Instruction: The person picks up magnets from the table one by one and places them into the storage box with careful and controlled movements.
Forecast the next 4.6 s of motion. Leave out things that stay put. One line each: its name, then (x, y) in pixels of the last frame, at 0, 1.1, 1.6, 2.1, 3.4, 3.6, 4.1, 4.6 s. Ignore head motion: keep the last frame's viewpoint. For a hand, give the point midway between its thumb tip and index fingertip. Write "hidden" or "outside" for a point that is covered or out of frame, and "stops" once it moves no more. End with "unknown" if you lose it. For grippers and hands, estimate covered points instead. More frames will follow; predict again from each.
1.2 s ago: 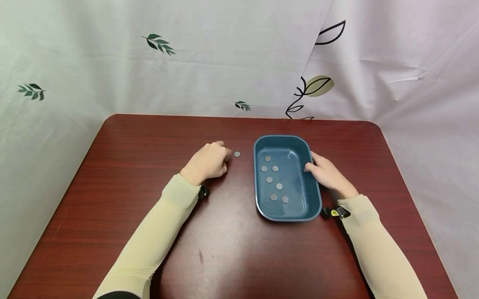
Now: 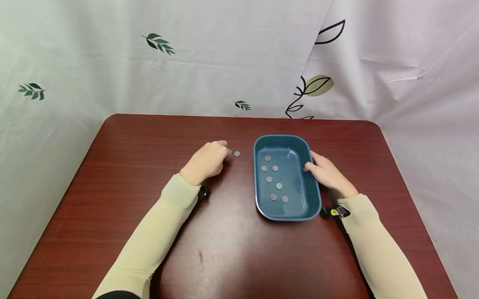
left hand: (221, 159) (228, 158) (238, 157) (256, 161) (266, 182) (266, 185) (268, 190) (268, 191)

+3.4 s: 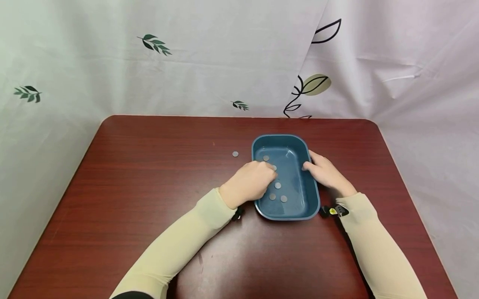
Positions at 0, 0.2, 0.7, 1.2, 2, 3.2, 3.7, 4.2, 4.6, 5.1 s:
left hand: (264, 182) (264, 185) (267, 190) (267, 191) (267, 191) (271, 182) (266, 168) (252, 152) (243, 145) (238, 151)

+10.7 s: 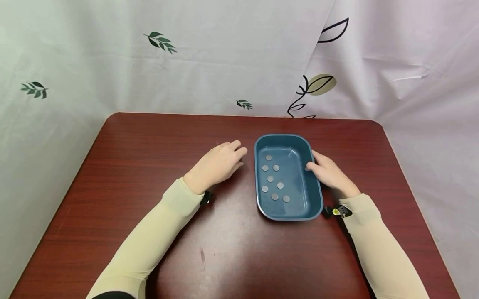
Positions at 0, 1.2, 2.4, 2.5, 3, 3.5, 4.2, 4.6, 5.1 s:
left hand: (238, 160) (263, 174) (278, 197) (277, 198) (278, 201) (278, 199) (281, 200) (281, 199) (276, 198)

